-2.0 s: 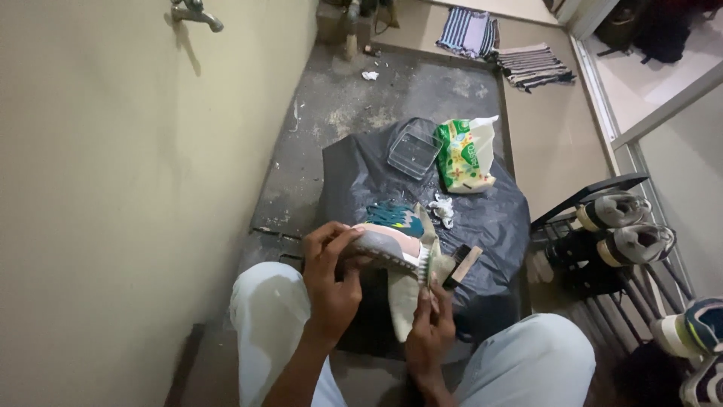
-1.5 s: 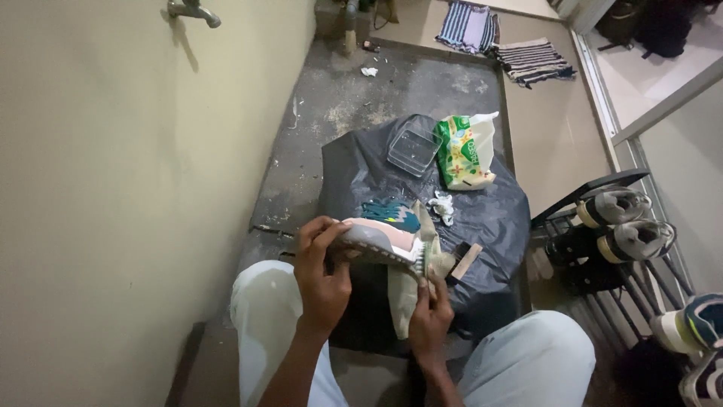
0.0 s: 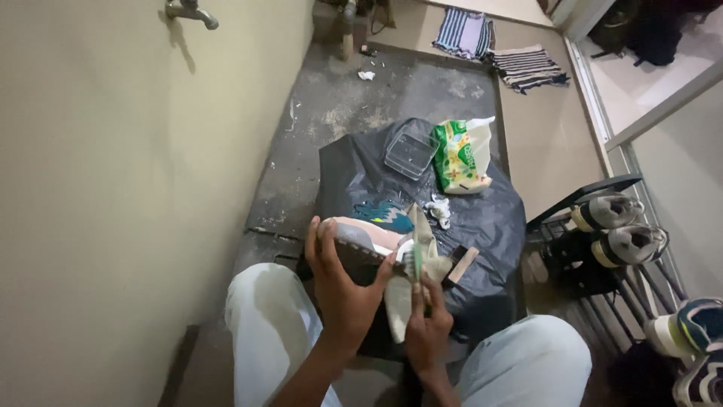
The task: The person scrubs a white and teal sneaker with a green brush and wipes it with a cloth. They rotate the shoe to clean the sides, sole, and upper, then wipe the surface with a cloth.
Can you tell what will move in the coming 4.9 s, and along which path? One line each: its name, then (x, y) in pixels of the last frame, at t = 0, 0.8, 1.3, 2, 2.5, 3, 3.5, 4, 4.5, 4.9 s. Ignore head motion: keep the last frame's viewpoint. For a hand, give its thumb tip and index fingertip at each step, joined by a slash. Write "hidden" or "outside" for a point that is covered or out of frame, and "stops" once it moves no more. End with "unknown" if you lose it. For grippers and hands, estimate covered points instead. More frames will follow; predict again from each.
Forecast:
white, pink and teal sneaker: (371, 236) (367, 236) (366, 238) (371, 235) (374, 233) (375, 219) (373, 196) (385, 205) (379, 202) (378, 199)
green scrub brush: (416, 274) (421, 267) (421, 268) (420, 273) (427, 272) (483, 223) (481, 223) (478, 223) stops
crumpled white wipe: (437, 210) (437, 210) (437, 210) (437, 210) (437, 210) (437, 210) (442, 197) (446, 184) (381, 197) (377, 193)
left hand: (389, 255)/(331, 223) (386, 254)/(329, 226) (386, 255)/(329, 226) (387, 252)/(329, 221) (397, 255)/(329, 223) (391, 231)/(324, 183) (355, 182)/(305, 138) (384, 197)/(345, 140) (391, 203)/(344, 144) (392, 199)/(345, 144)
right hand: (420, 285)/(421, 272) (423, 283)/(423, 270) (421, 285)/(419, 273) (419, 286)/(420, 272) (431, 284)/(429, 274) (485, 226)/(486, 221) (450, 218)/(448, 195) (453, 206)/(449, 198) (406, 233)/(402, 213) (396, 230)/(391, 218)

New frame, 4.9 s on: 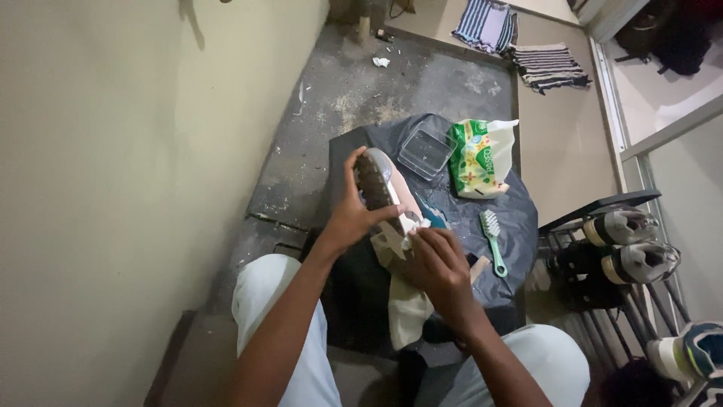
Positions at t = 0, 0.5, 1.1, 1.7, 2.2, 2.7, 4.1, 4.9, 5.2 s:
white, pink and teal sneaker: (394, 209) (401, 218) (402, 219) (410, 222) (415, 233) (419, 238) (440, 264) (444, 261) (446, 255)
crumpled white wipe: (416, 230) (429, 271) (431, 254) (445, 239) (386, 209) (335, 210) (409, 209) (538, 199) (546, 197)
left hand: (410, 212)/(363, 146) (401, 210)/(362, 151) (416, 234)/(366, 151) (425, 235)/(367, 156) (432, 255)/(388, 162) (435, 278)/(405, 177) (434, 308)/(437, 212) (411, 249)/(426, 197) (415, 223)/(417, 185)
right hand: (410, 243)/(408, 232) (424, 275)/(422, 265) (429, 249)/(424, 239) (449, 234)/(446, 216) (423, 195)/(414, 187) (435, 216)/(424, 209) (455, 205)/(439, 201) (472, 221)/(465, 200) (467, 212)/(464, 192)

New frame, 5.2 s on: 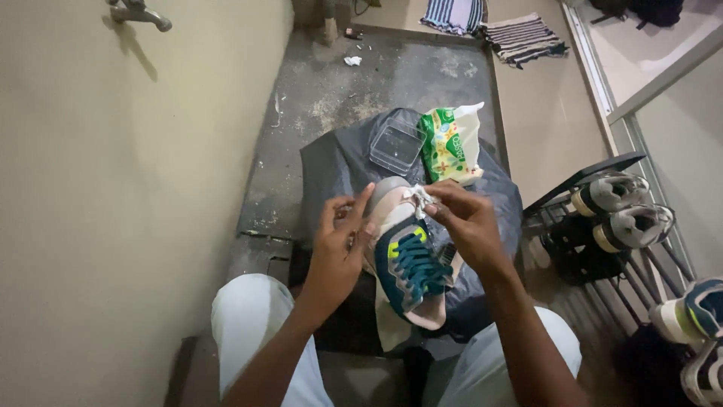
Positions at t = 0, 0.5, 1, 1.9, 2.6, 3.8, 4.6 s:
white, pink and teal sneaker: (407, 253) (421, 253) (420, 229) (388, 237) (359, 234) (357, 231) (375, 236)
crumpled white wipe: (420, 200) (443, 198) (465, 198) (424, 212) (385, 221) (399, 210) (393, 200)
left hand: (372, 226)/(370, 186) (394, 212)/(394, 176) (392, 188)/(414, 158) (407, 198)/(389, 165) (363, 176)/(337, 157) (357, 179)/(337, 154) (376, 193)/(364, 162)
right hand: (426, 206)/(421, 186) (443, 208)/(446, 186) (470, 215)/(474, 190) (425, 222)/(424, 212) (391, 234)/(386, 228) (411, 218)/(399, 210) (392, 212)/(384, 207)

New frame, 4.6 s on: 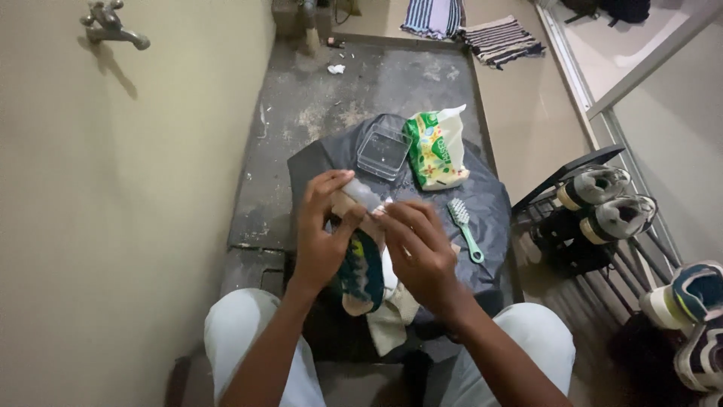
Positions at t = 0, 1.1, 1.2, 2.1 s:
white, pink and teal sneaker: (364, 246) (364, 227) (363, 223) (403, 234)
crumpled white wipe: (381, 209) (428, 207) stops
left hand: (362, 204)/(348, 173) (375, 190)/(334, 145) (373, 186)/(328, 144) (359, 242)/(364, 231)
right hand: (380, 222)/(371, 217) (380, 288)/(393, 245) (391, 277)/(390, 241) (433, 255)/(430, 252)

